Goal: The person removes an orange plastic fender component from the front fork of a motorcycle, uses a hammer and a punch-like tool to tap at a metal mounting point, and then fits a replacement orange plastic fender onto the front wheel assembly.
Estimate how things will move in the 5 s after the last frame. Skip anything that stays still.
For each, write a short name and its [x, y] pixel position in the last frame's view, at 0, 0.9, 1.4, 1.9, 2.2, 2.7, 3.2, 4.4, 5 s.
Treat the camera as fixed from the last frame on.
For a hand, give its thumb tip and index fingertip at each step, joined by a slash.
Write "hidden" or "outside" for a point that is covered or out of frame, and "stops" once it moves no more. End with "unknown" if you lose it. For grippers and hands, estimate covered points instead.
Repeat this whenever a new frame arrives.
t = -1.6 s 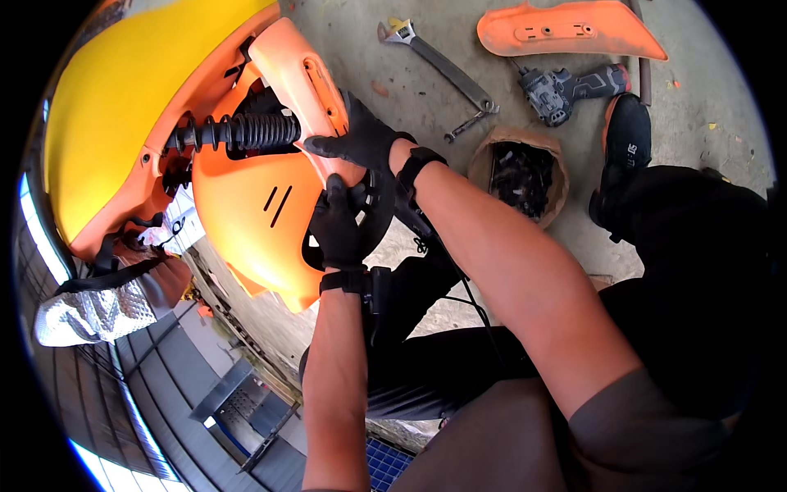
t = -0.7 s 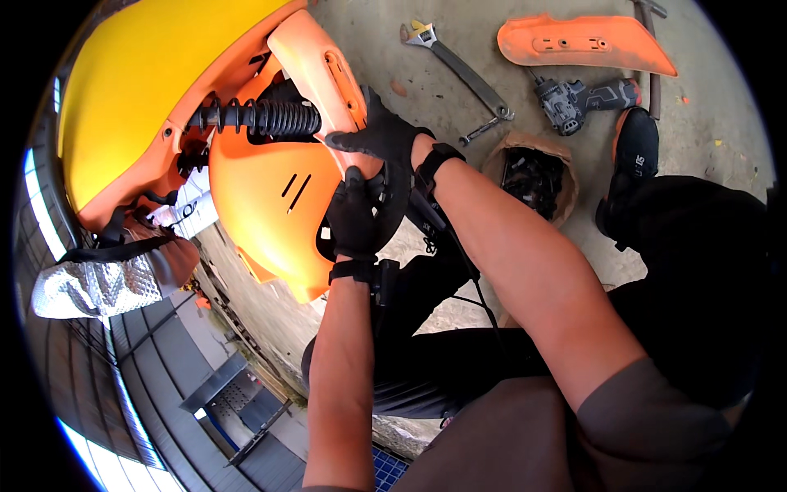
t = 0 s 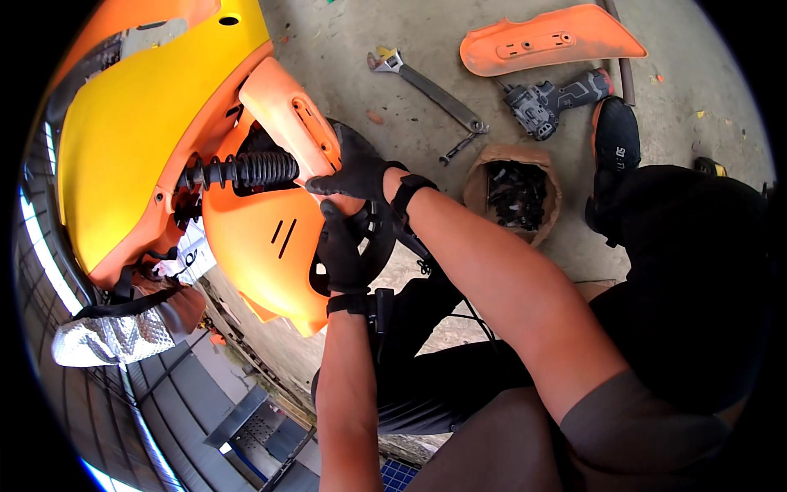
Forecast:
orange plastic fork cover: [299, 129] [300, 125] [301, 126] [299, 128] [298, 130] [300, 126] [300, 128] [356, 117] [314, 131]
left hand: [326, 207]/[353, 207] [368, 214]/[365, 216] [312, 178]/[302, 153] [296, 161]/[287, 135] [305, 196]/[295, 167] [265, 233]/[208, 221] [261, 232]/[206, 223] [264, 230]/[209, 222] [269, 232]/[207, 221]
right hand: [313, 188]/[329, 126] [310, 185]/[330, 122] [306, 187]/[334, 122] [306, 188]/[334, 122] [304, 193]/[336, 127] [307, 188]/[329, 129] [307, 188]/[335, 125] [347, 158]/[357, 136] [312, 177]/[330, 135]

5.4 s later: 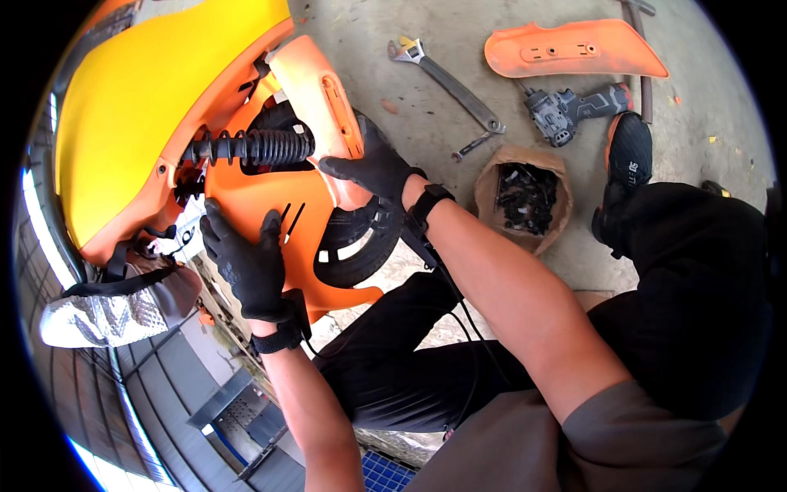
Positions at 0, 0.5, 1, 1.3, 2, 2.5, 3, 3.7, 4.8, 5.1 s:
orange plastic fork cover: [322, 116] [320, 116] [321, 116] [321, 112] [318, 113] [317, 112] [310, 113] [307, 110] [313, 109] [317, 112]
left hand: [273, 215]/[209, 198] [271, 215]/[208, 198] [272, 215]/[209, 199] [273, 213]/[209, 196] [275, 211]/[211, 197] [280, 210]/[214, 196] [328, 209]/[300, 162] [331, 191]/[315, 160] [336, 192]/[320, 163] [339, 194]/[317, 162]
right hand: [321, 166]/[339, 119] [319, 169]/[338, 119] [321, 169]/[338, 120] [322, 166]/[337, 112] [322, 171]/[337, 116] [321, 174]/[338, 113] [318, 177]/[345, 113] [315, 186]/[350, 126] [319, 172]/[350, 126] [327, 151]/[363, 103]

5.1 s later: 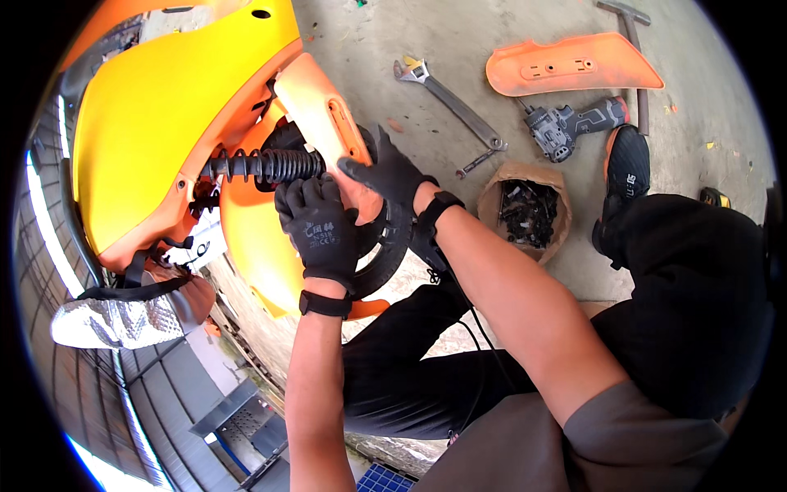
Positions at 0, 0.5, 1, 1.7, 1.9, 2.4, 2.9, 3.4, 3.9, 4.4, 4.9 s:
orange plastic fork cover: [328, 129] [338, 134] [345, 133] [342, 136] [341, 134] [326, 130] [322, 127] [320, 128] [319, 127] [328, 142] [327, 144]
left hand: [349, 209]/[329, 178] [353, 206]/[333, 181] [341, 197]/[335, 183] [340, 197]/[333, 184] [352, 205]/[337, 174] [337, 214]/[324, 178] [341, 219]/[325, 180] [337, 220]/[323, 186] [341, 221]/[325, 187] [336, 211]/[328, 184] [316, 208]/[325, 186]
right hand: [338, 168]/[372, 120] [322, 147]/[353, 101] [321, 140]/[351, 96] [318, 138]/[343, 95] [319, 135]/[343, 90] [304, 149]/[350, 103] [307, 157]/[348, 111] [308, 163]/[347, 120] [307, 157]/[345, 112] [334, 140]/[344, 112] [336, 143]/[343, 115]

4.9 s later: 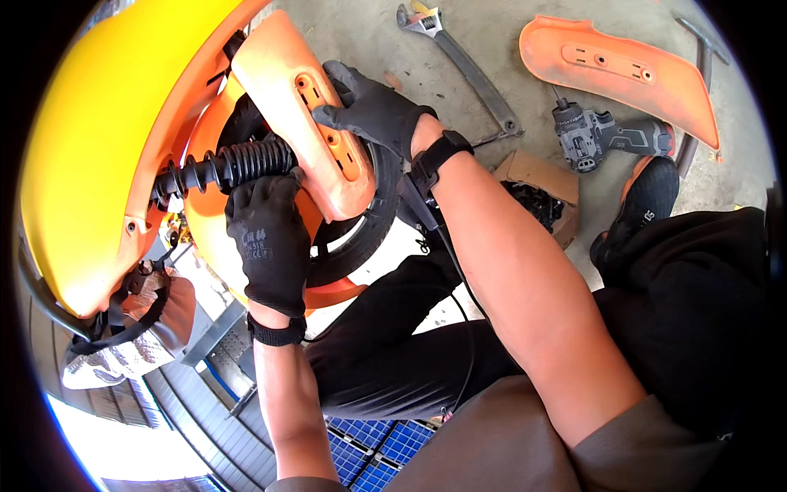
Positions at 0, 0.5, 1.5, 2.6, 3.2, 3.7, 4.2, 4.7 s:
left hand: [289, 204]/[299, 177] [314, 208]/[299, 179] [315, 200]/[302, 180] [312, 196]/[301, 181] [312, 196]/[300, 179] [310, 195]/[299, 178] [313, 203]/[301, 176] [308, 210]/[297, 171]
right hand: [313, 117]/[324, 74] [312, 119]/[320, 84] [320, 114]/[315, 98] [311, 105]/[314, 86] [310, 106]/[321, 81] [308, 106]/[317, 82] stops

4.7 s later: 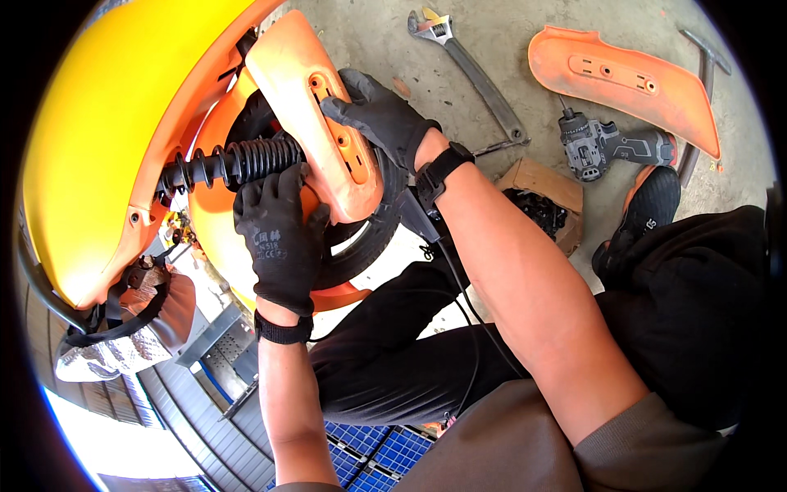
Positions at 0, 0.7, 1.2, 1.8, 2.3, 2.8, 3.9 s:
right hand: [321, 104]/[323, 85] [320, 108]/[330, 83] [318, 109]/[327, 86] [318, 108]/[325, 94] [316, 109]/[321, 98] [320, 110]/[315, 99] [330, 119]/[317, 98]

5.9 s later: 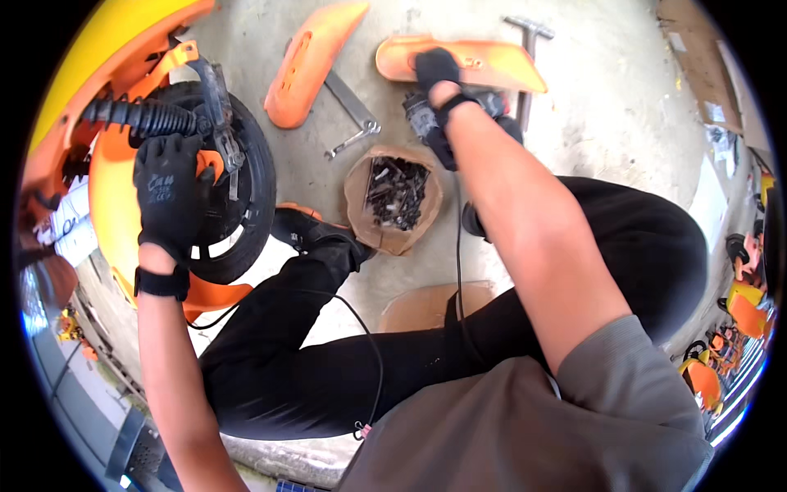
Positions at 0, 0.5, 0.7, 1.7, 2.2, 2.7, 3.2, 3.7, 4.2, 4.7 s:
orange plastic fork cover: [461, 63] [431, 43] stops
hammer with brown handle: [528, 71] [536, 85] [550, 82] [340, 108] [313, 121] [291, 123] [275, 132] [282, 129] [277, 132] [236, 163]
left hand: [218, 178]/[212, 149] [226, 172]/[220, 147] [228, 157]/[221, 133] [164, 157]/[121, 156] [147, 168]/[122, 142] [142, 168]/[123, 142] [142, 170]/[127, 143] [144, 168]/[126, 148] [145, 166]/[124, 143] [145, 166]/[130, 137]
right hand: [427, 83]/[429, 83] [529, 126]/[534, 132] [546, 121]/[552, 125] [379, 126]/[397, 125] [368, 122]/[386, 114] [356, 116]/[377, 105] [354, 112]/[365, 100] [367, 107]/[374, 100] [360, 108]/[359, 100] [325, 104]/[337, 110]

